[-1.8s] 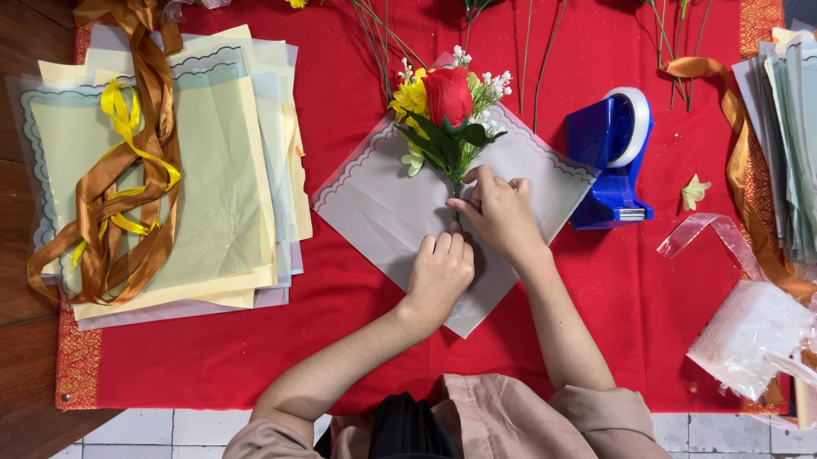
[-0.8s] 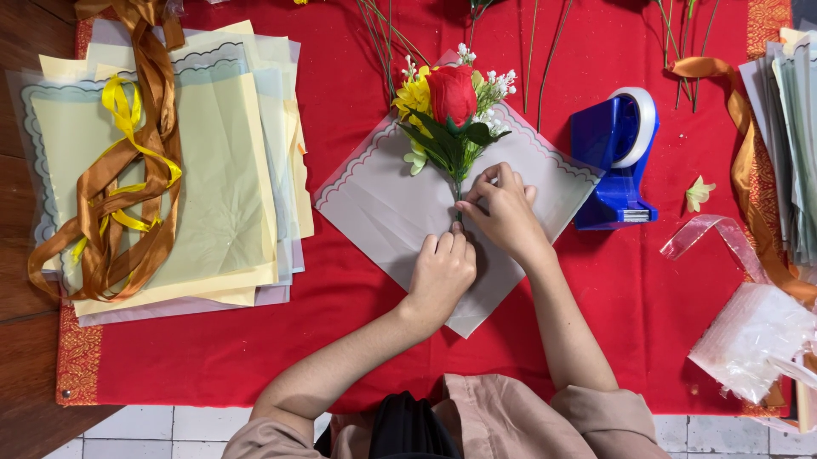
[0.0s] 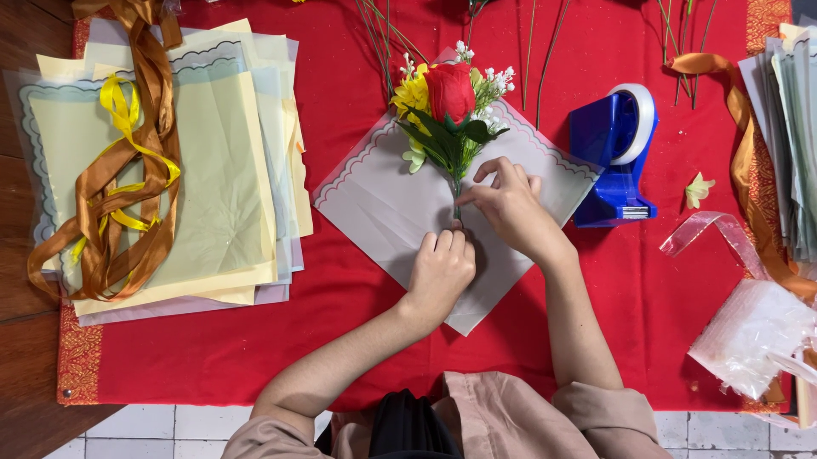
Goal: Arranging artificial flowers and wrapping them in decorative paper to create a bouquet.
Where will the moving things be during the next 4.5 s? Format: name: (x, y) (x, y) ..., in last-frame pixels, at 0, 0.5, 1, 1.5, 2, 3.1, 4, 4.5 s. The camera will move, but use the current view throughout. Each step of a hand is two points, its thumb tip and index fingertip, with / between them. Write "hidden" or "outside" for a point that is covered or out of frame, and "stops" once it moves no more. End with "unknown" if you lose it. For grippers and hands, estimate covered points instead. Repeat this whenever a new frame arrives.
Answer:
left hand: (457, 244)/(458, 248) (459, 245)/(457, 252) (458, 241)/(460, 240) (459, 246)/(459, 251) (458, 242)/(461, 237) (459, 241)/(464, 231) (457, 241)/(459, 240) (460, 241)/(461, 238)
right hand: (476, 202)/(466, 204) (484, 207)/(458, 213) (466, 206)/(472, 197) (453, 205)/(458, 202) (453, 198)/(457, 194) (494, 215)/(473, 224) (493, 200)/(460, 206) (468, 215)/(465, 165)

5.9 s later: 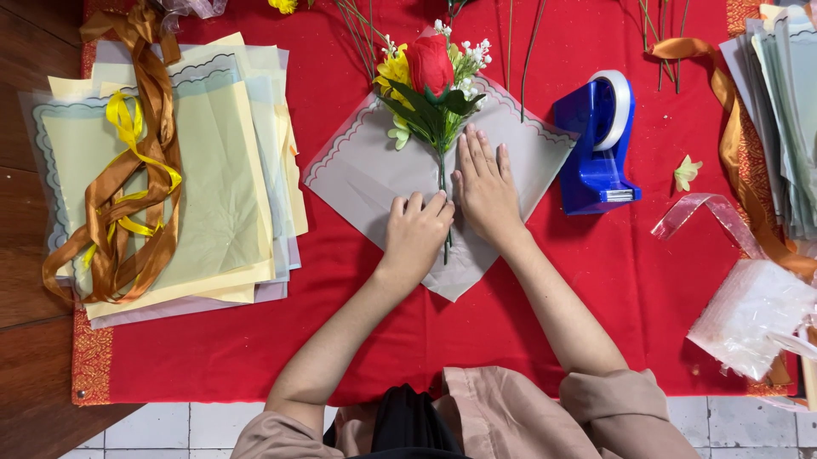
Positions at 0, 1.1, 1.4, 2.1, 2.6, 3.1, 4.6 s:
left hand: (451, 219)/(450, 203) (441, 223)/(437, 209) (441, 225)/(436, 213) (445, 236)/(437, 215) (445, 236)/(437, 215) (444, 228)/(439, 214) (426, 266)/(442, 212)
right hand: (456, 173)/(460, 135) (448, 292)/(450, 275) (451, 250)/(454, 224) (450, 239)/(457, 235) (462, 263)/(462, 217) (455, 256)/(445, 240) (443, 265)/(449, 235)

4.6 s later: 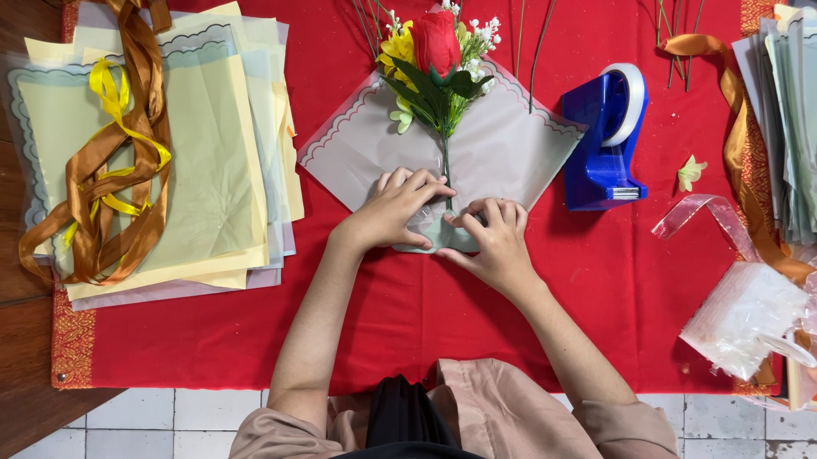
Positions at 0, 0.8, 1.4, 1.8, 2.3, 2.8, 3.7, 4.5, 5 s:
left hand: (426, 251)/(445, 196) (427, 251)/(448, 195) (425, 258)/(445, 197) (425, 258)/(444, 199) (424, 258)/(445, 199) (424, 259)/(444, 200) (439, 252)/(445, 200) (446, 255)/(446, 201) (431, 260)/(444, 200)
right hand: (443, 251)/(451, 220) (444, 250)/(451, 219) (443, 252)/(449, 218) (462, 251)/(466, 189) (485, 249)/(474, 194) (451, 255)/(438, 242) (458, 243)/(445, 230) stops

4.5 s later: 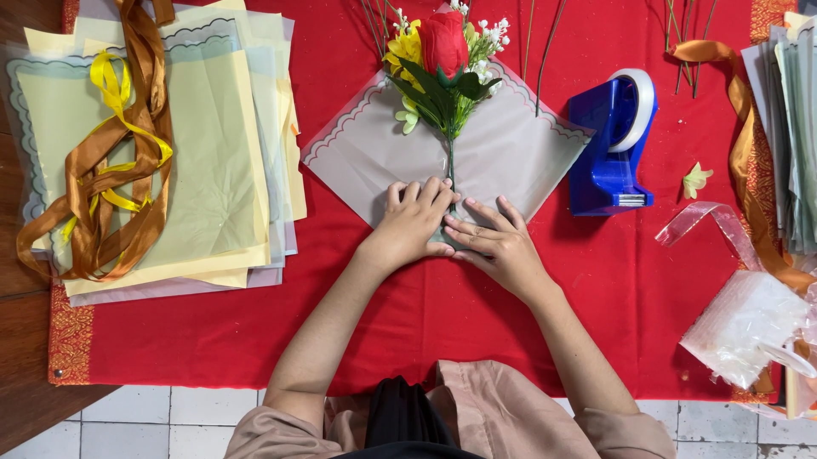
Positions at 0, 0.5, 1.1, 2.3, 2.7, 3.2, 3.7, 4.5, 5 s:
left hand: (448, 257)/(450, 203) (433, 262)/(448, 202) (413, 259)/(452, 201) (458, 269)/(456, 248) (457, 267)/(459, 242) (462, 263)/(460, 246) (462, 264)/(458, 244) (452, 263)/(455, 247) (453, 271)/(456, 243)
right hand: (453, 253)/(445, 232) (458, 252)/(448, 233) (458, 253)/(449, 232) (465, 245)/(447, 232) (479, 245)/(449, 228) (477, 248)/(460, 212) (473, 248)/(457, 211) (469, 250)/(458, 210) (481, 247)/(477, 193)

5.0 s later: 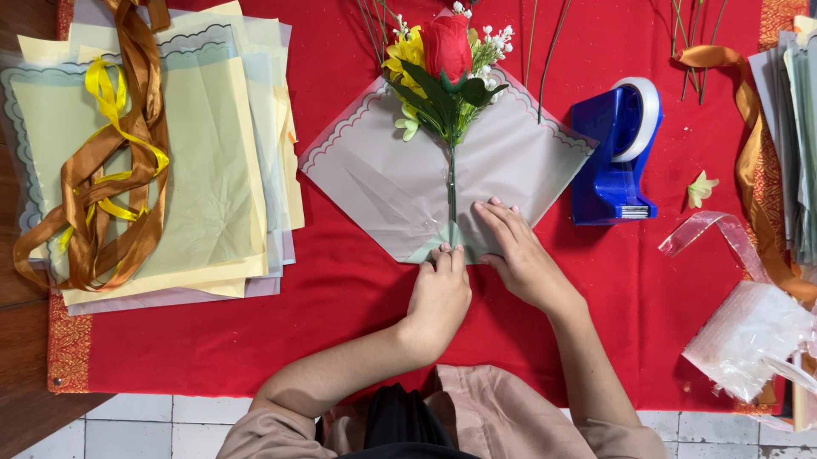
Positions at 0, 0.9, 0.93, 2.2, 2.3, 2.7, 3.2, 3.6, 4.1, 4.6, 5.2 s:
strip of clear tape: hidden hidden hidden (629, 216) (629, 221) (638, 228) (568, 215) (454, 205) (454, 205) (450, 216) (450, 220)
left hand: (452, 280)/(455, 253) (449, 283)/(447, 260) (448, 283)/(447, 260) (441, 275)/(443, 267) (439, 275)/(441, 267) (435, 273)/(445, 253) (437, 269)/(446, 249) (447, 273)/(453, 258) stops
right hand: (481, 257)/(476, 203) (611, 191)/(611, 170) (618, 190)/(622, 168) (637, 238)/(636, 245) (635, 236)/(631, 242) (635, 233)/(632, 236) (574, 233)/(562, 220) (458, 224)/(460, 191) (452, 223)/(462, 189) (471, 205)/(449, 213) (485, 222)/(452, 231)

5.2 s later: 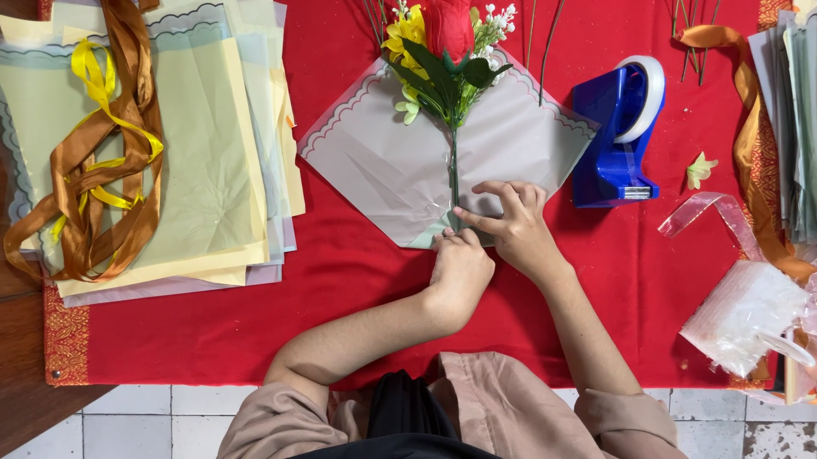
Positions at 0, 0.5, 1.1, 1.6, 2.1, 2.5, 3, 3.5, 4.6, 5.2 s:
left hand: (448, 254)/(456, 246) (449, 256)/(457, 246) (451, 251)/(458, 246) (433, 231)/(451, 231) (433, 230)/(446, 232) (433, 231)/(444, 237) (437, 226)/(450, 231) (439, 231)/(449, 231) (429, 216)/(457, 212) (432, 215)/(453, 213)
right hand: (488, 207)/(454, 216) (491, 212)/(465, 220) (494, 213)/(470, 216) (476, 249)/(477, 234) (463, 214)/(468, 208) (463, 208)/(465, 193) (504, 228)/(474, 222) (535, 220)/(497, 194) (455, 235)/(471, 234) (452, 238)/(460, 242)

